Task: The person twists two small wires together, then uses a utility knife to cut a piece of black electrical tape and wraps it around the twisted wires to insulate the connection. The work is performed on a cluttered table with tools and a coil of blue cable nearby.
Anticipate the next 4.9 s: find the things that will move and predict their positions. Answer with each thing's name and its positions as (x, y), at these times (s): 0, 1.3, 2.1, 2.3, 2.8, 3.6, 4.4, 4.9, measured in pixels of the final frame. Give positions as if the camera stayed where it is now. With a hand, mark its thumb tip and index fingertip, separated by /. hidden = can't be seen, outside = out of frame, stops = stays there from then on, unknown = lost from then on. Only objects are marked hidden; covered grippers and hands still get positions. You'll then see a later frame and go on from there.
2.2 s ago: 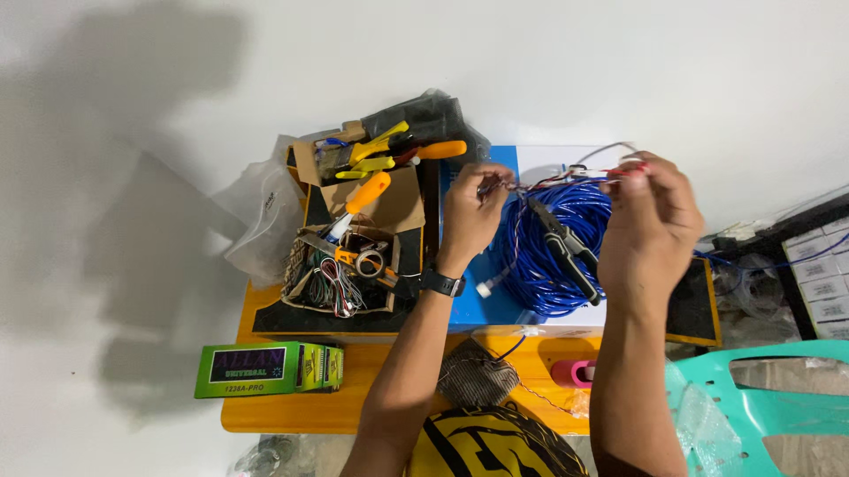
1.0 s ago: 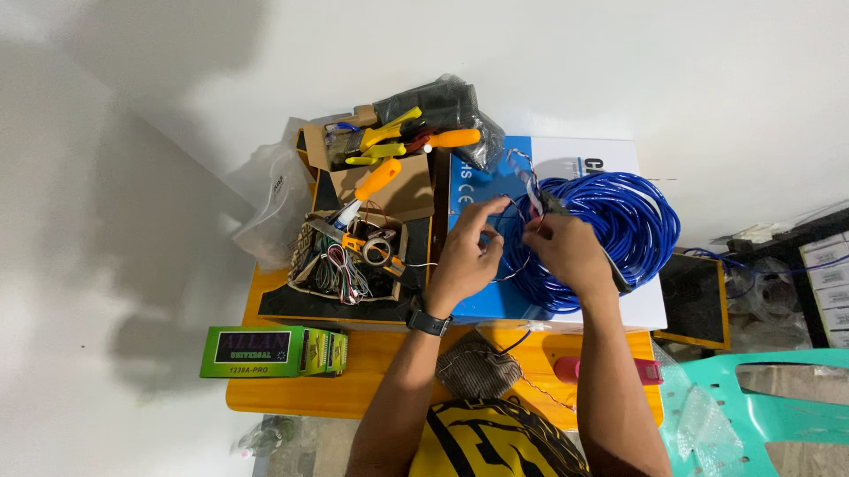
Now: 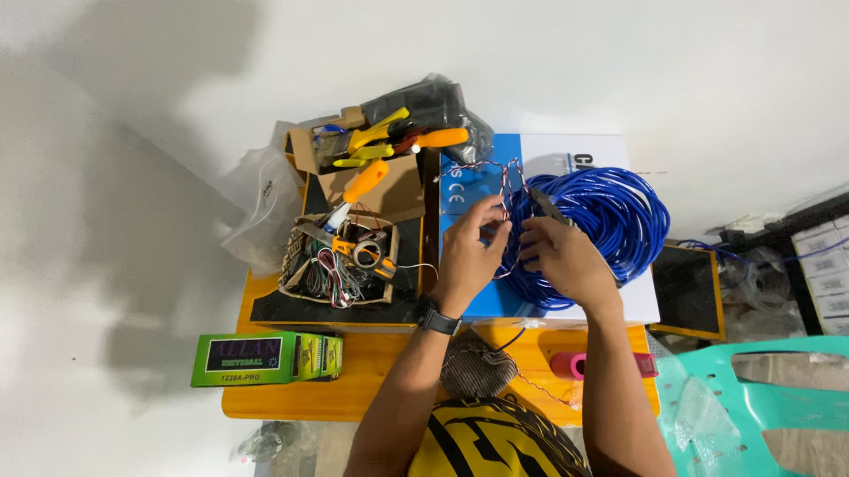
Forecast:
black and grey pliers: (550, 212) (556, 228) (540, 227) (495, 235) (482, 240) (525, 251) (565, 251) (550, 253)
black electrical tape roll: (367, 254) (367, 254) (383, 242) (428, 251) (447, 254) (478, 277) (485, 296) (475, 301)
left hand: (510, 224)/(501, 195) (490, 258)/(479, 232) (395, 261)/(393, 251) (427, 271)/(426, 260) (453, 278)/(449, 261) (479, 295)/(470, 263) (500, 291)/(490, 286) (497, 295)/(508, 281)
right hand: (536, 248)/(520, 227) (552, 255)/(582, 222) (525, 249)/(535, 221) (482, 260)/(487, 233) (469, 264)/(479, 234) (497, 262)/(508, 242) (526, 260)/(536, 238) (519, 264)/(526, 239)

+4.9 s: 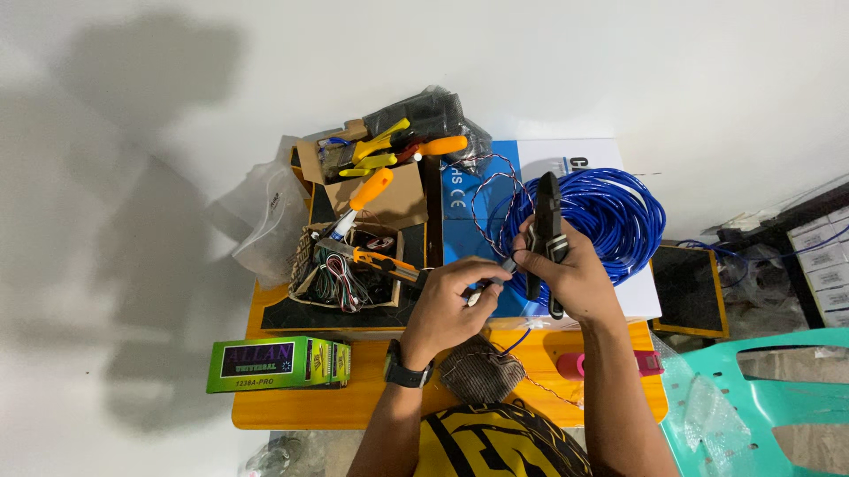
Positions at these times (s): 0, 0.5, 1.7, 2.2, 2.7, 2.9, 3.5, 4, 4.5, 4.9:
black and grey pliers: (545, 236) (503, 248) (463, 253) (367, 238) (338, 229) (349, 232) (368, 245) stops
black electrical tape roll: (476, 293) (439, 256) (364, 271) (315, 273) (300, 262) (305, 270) (330, 285) (367, 279) (452, 303) (477, 314)
orange and black utility knife: (375, 261) (375, 261) (375, 261) (375, 261) (375, 261) (375, 261) (399, 272) (442, 227) (486, 257) (496, 265)
left hand: (497, 287)/(507, 273) (447, 256)/(455, 234) (374, 251)/(370, 227) (318, 263)/(313, 235) (309, 261)/(306, 226) (312, 258)/(311, 224) (333, 262)/(337, 233) (361, 269)/(356, 228) (456, 299)/(448, 240) (486, 304)/(478, 244)
right hand: (517, 257)/(522, 232) (502, 277)/(510, 268) (479, 287)/(477, 271) (392, 262)/(389, 228) (359, 250)/(359, 221) (383, 230)/(407, 215) (412, 285)/(414, 250) (467, 272)/(458, 234) (485, 275)/(475, 248) (494, 277)/(481, 251)

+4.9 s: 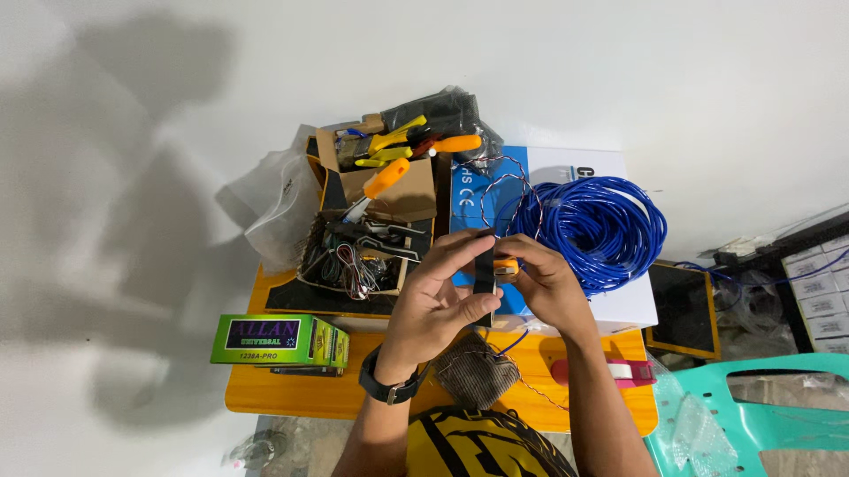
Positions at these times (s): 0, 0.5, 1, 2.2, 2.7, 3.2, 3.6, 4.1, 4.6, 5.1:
black electrical tape roll: (486, 309) (487, 313) (482, 314) (469, 318) (488, 329) (525, 334) (539, 334) (549, 343) (569, 315) (545, 303)
orange and black utility knife: (505, 266) (504, 262) (503, 259) (529, 236) (573, 234) (619, 227) (627, 221) (628, 223) (631, 238) (577, 258)
piece of black tape: hidden hidden hidden (476, 242) (516, 271) (569, 267) (577, 262) (584, 259) (586, 257) hidden
left hand: (495, 300)/(492, 241) (498, 304)/(497, 243) (494, 304)/(492, 242) (480, 305)/(479, 237) (509, 321)/(500, 238) (550, 323)/(539, 251) (567, 322)/(563, 266) (580, 335)/(568, 271) (589, 324)/(552, 228) (573, 321)/(527, 221)
right hand: (502, 278)/(491, 251) (505, 265)/(494, 243) (502, 263)/(492, 241) (511, 252)/(506, 230) (537, 264)/(546, 251) (578, 254)/(590, 250) (590, 250)/(600, 247) (598, 252)/(606, 247) (600, 273)/(609, 267) (561, 299)/(566, 274)

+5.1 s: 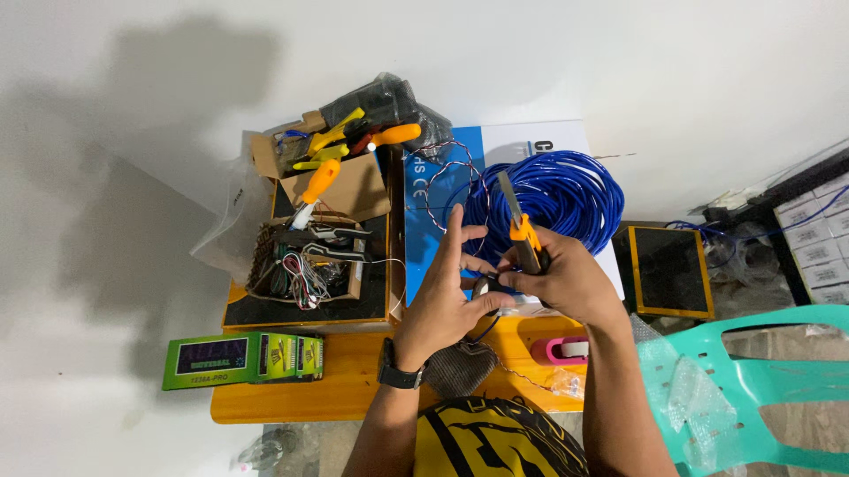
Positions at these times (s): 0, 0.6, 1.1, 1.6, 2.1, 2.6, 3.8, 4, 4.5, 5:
black electrical tape roll: (486, 288) (469, 273) (481, 262) (475, 274) (484, 276) (486, 290) (463, 306) (462, 307) (465, 312) (467, 314)
orange and black utility knife: (523, 235) (531, 216) (547, 207) (560, 205) (593, 187) (593, 199) (501, 246) stops
left hand: (513, 303)/(455, 206) (480, 298)/(462, 236) (483, 277)/(467, 246) (481, 280)/(459, 251) (488, 285)/(481, 256) (501, 295)/(512, 273) (473, 298)/(469, 227) (474, 298)/(468, 227) (469, 301)/(470, 233) (474, 304)/(472, 233)
right hand: (505, 280)/(508, 254) (491, 256)/(511, 253) (502, 244)/(514, 240) (510, 246)/(529, 245) (534, 230)/(561, 220) (531, 239)/(562, 233) (502, 259)/(488, 235) stops

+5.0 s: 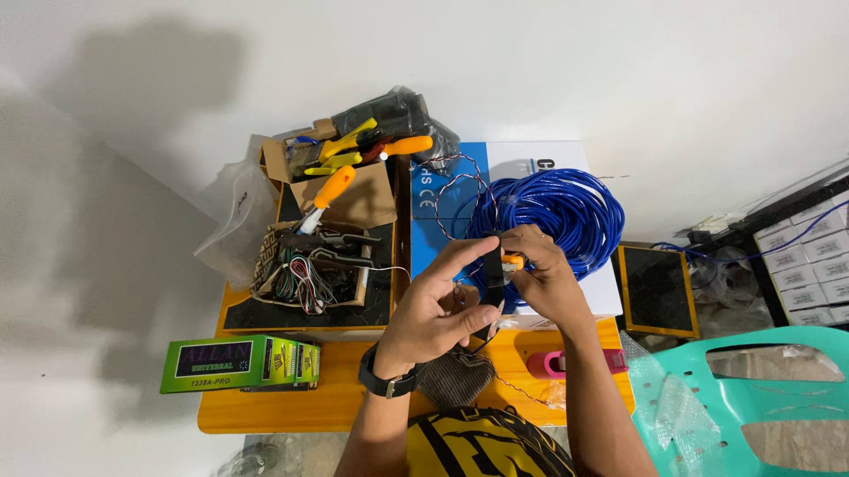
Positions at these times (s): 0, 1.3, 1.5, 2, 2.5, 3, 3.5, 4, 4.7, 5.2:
black electrical tape roll: (488, 322) (514, 319) (522, 320) (543, 321) (538, 310) (542, 294) (529, 285) (515, 278) (505, 278) (537, 279)
orange and black utility knife: (512, 262) (601, 263) (597, 266) (590, 263) (596, 256) (588, 261) (577, 248) (574, 248) (568, 246) (617, 232)
left hand: (496, 313)/(495, 243) (541, 311)/(540, 263) (547, 303)/(543, 260) (557, 305)/(544, 260) (557, 311)/(537, 264) (549, 306)/(525, 258) (529, 299)/(508, 258) (508, 296)/(504, 268) (509, 289)/(492, 262) (536, 297)/(530, 272)
right hand: (515, 276)/(497, 247) (581, 286)/(574, 253) (585, 292)/(573, 257) (584, 291)/(567, 256) (576, 279)/(570, 254) (559, 288)/(556, 265) (543, 271)/(547, 250) (534, 266)/(541, 254) (529, 269)/(551, 265) (571, 255)/(593, 252)

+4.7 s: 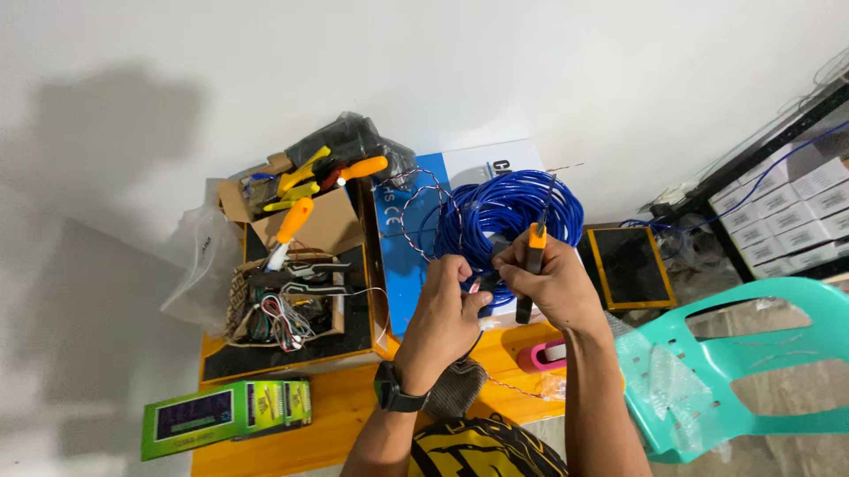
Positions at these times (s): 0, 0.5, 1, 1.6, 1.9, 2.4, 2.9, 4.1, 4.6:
black electrical tape roll: (482, 285) (512, 281) (524, 284) (542, 313) (532, 310) (522, 311) (515, 314) (520, 316) (514, 329)
orange and black utility knife: (536, 244) (579, 223) (591, 230) (594, 218) (574, 243) (536, 269) (527, 271) (526, 272) (558, 254)
left hand: (487, 295)/(466, 272) (514, 299)/(503, 276) (530, 295)/(512, 271) (556, 308)/(566, 287) (533, 298)/(540, 272) (521, 301)/(524, 265) (516, 304)/(519, 265) (522, 307)/(524, 266) (522, 313)/(521, 274)
right hand: (504, 272)/(523, 265) (540, 252)/(560, 246) (553, 260)/(572, 253) (554, 250)/(574, 243) (555, 277)/(551, 250) (530, 284)/(521, 261) (520, 285)/(510, 259) (523, 286)/(510, 261) (541, 271)/(541, 257)

